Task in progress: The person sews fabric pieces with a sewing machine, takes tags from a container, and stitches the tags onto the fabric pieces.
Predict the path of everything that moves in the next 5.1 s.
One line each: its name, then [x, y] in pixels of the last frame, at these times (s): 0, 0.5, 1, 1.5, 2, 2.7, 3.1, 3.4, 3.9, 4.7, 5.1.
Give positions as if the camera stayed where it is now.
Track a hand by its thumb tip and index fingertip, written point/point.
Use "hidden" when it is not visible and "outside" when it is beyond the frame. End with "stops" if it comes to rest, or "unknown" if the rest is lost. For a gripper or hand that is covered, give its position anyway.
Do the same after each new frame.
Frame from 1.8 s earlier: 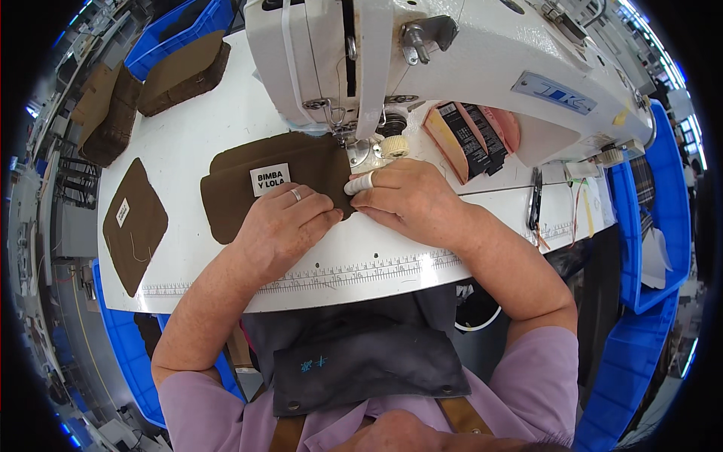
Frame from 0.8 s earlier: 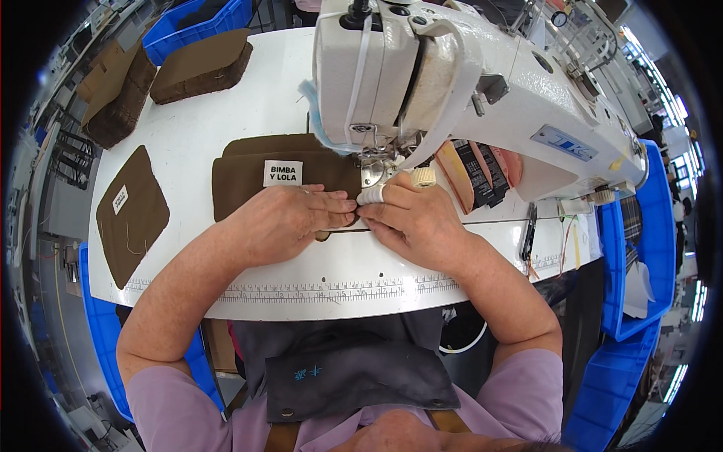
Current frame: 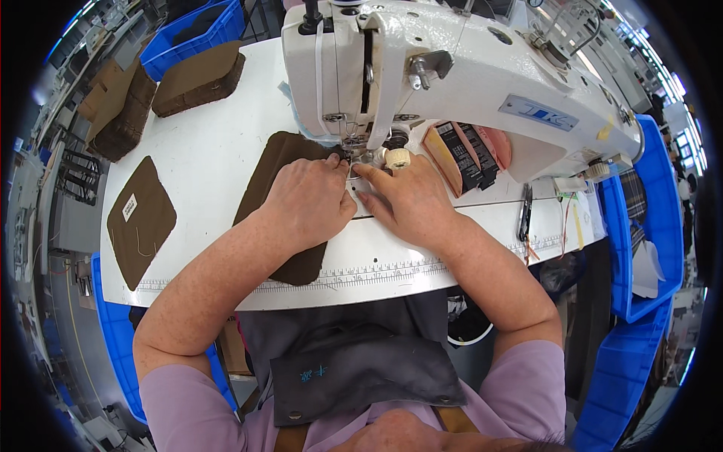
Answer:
brown layered fabric panel with white logo label: [288, 206] [303, 207] [307, 220] [305, 216] [306, 219] [306, 216] [305, 219] [302, 215] [300, 215] [310, 217] [308, 215]
left hand: [339, 193]/[336, 165] [323, 197]/[312, 149] [320, 266]/[320, 227] [323, 277]/[327, 271] [325, 278]/[330, 265] [323, 282]/[335, 265] [323, 293]/[333, 279] [319, 290]/[331, 280] [315, 293]/[327, 280] [335, 288]/[339, 280] [328, 307]/[344, 286]
right hand: [367, 199]/[364, 172] [368, 194]/[367, 175] [372, 282]/[367, 267] [363, 283]/[363, 269] [358, 275]/[360, 266] [356, 273]/[357, 265] [357, 285]/[363, 276] [355, 311]/[347, 287] [356, 309]/[353, 290] [367, 286]/[362, 277] [370, 288]/[370, 281]

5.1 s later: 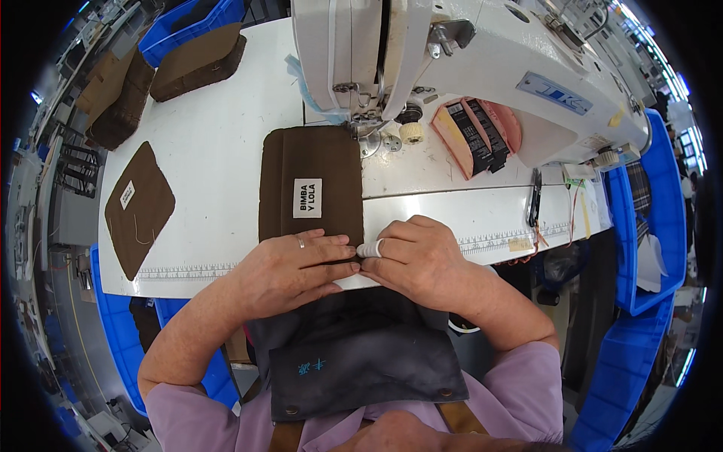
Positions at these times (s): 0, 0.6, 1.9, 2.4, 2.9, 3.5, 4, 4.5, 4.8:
brown layered fabric panel with white logo label: [312, 197] [307, 144] [287, 174] [285, 163] [281, 132] [278, 125] [296, 260] [280, 256] [267, 258]
left hand: [333, 293]/[350, 271] [332, 217]/[351, 203] [352, 195]/[345, 164] [328, 195]/[352, 175] [325, 154]/[340, 140] [307, 138]/[290, 97] [344, 275]/[315, 196] [265, 232]/[230, 175] [300, 226]/[275, 203]
right hand: [377, 273]/[377, 265] [374, 205]/[379, 200] [378, 164]/[373, 149] [373, 186]/[368, 173] [372, 176]/[369, 151] [374, 169]/[370, 152] [322, 272]/[305, 189] [315, 265]/[321, 188] [316, 349]/[305, 279]

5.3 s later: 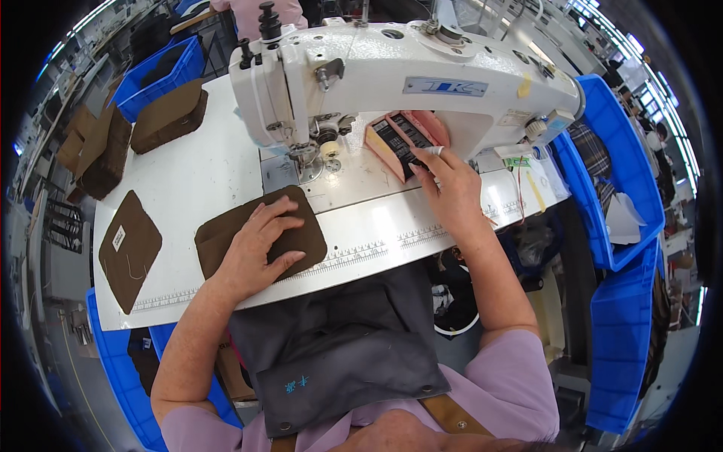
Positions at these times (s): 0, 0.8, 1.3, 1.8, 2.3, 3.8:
black printed care tags: [404, 147] [389, 183] [348, 227] [365, 216] [366, 222] [293, 214]
left hand: [302, 259]/[299, 225] [350, 232]/[349, 205] [340, 209]/[336, 206] [350, 209]/[354, 206] [361, 219]/[347, 191] [287, 209]/[284, 205]
right hand: [415, 170]/[417, 153] [403, 190]/[404, 177] [427, 161]/[427, 150] [402, 239]/[392, 230] [381, 235]/[386, 203] [342, 227]/[340, 213]

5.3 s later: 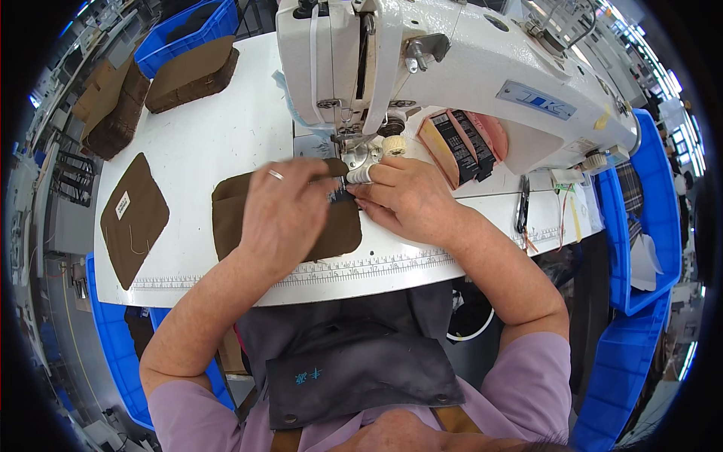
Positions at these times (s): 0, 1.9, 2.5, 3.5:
brown layered fabric panel with white logo label: [287, 212] [272, 145] [255, 233] [148, 316]
black printed care tags: [338, 191] [324, 147] [272, 202] [138, 319]
left hand: [323, 205]/[329, 171] [335, 155]/[327, 123] [251, 223]/[227, 167] [137, 318]/[135, 320]
right hand: [366, 207]/[359, 193] [361, 194]/[357, 167] [371, 189]/[362, 164] [389, 173]/[374, 154]

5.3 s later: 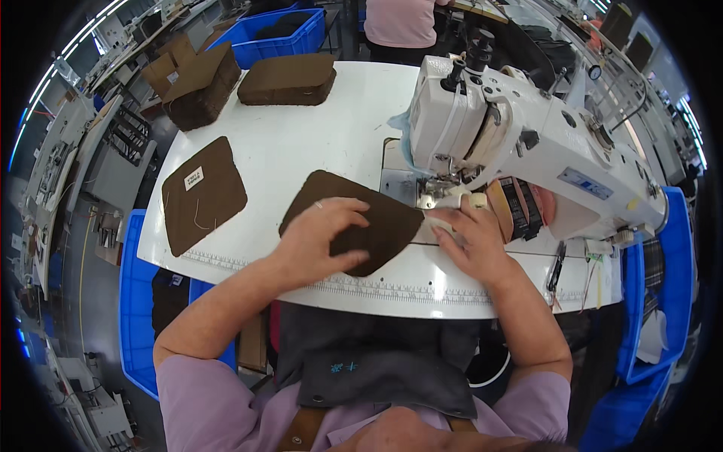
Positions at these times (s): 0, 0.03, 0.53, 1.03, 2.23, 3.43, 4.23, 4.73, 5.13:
brown fabric piece with white logo label and loose threads: [203, 194] [203, 194] [203, 194] [213, 189] [342, 240] [348, 336] [383, 311] stops
plain brown fabric piece: [352, 221] [355, 234] [357, 251] stops
left hand: [350, 242]/[354, 219] [360, 265]/[367, 228] [249, 188]/[241, 172] [209, 178]/[207, 171] [314, 299]/[319, 247] [308, 325]/[297, 317] [369, 297]/[367, 289] [375, 296]/[373, 280] [377, 295]/[376, 282]
right hand: [434, 236]/[431, 218] [433, 237]/[432, 214] [429, 247]/[429, 220] [438, 230]/[436, 214] [378, 265]/[403, 230] [404, 305]/[410, 296] [393, 307]/[405, 294] [393, 300]/[403, 298] [393, 298]/[405, 296]

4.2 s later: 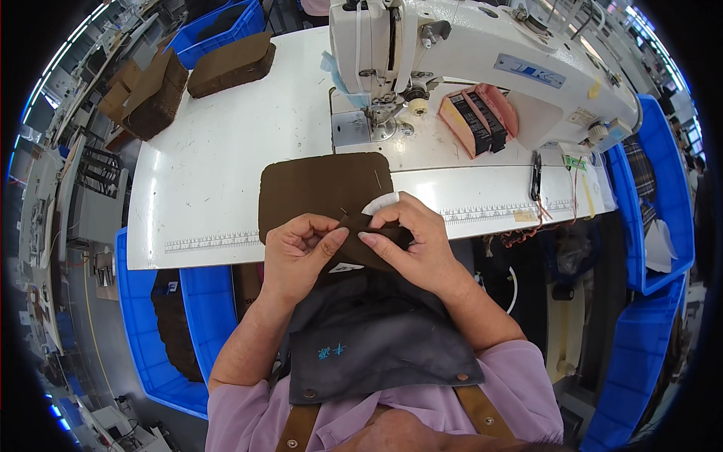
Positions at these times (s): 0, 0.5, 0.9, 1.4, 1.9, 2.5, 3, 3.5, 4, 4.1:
brown fabric piece with white logo label and loose threads: [356, 244] [355, 241] [356, 239] [356, 240] [360, 238] [350, 240] [329, 209] [335, 211] stops
left hand: [342, 235]/[339, 229] [347, 233]/[342, 218] [349, 231]/[345, 219] [348, 229]/[348, 218] [337, 226]/[340, 218] [319, 212]/[324, 211] [372, 174]/[371, 171] stops
right hand: [367, 239]/[375, 222] [366, 232]/[376, 229] [366, 230]/[377, 226] [367, 230]/[374, 224] [400, 234]/[405, 232] [384, 243]/[392, 228] [393, 234]/[380, 217] [398, 236]/[389, 217] stops

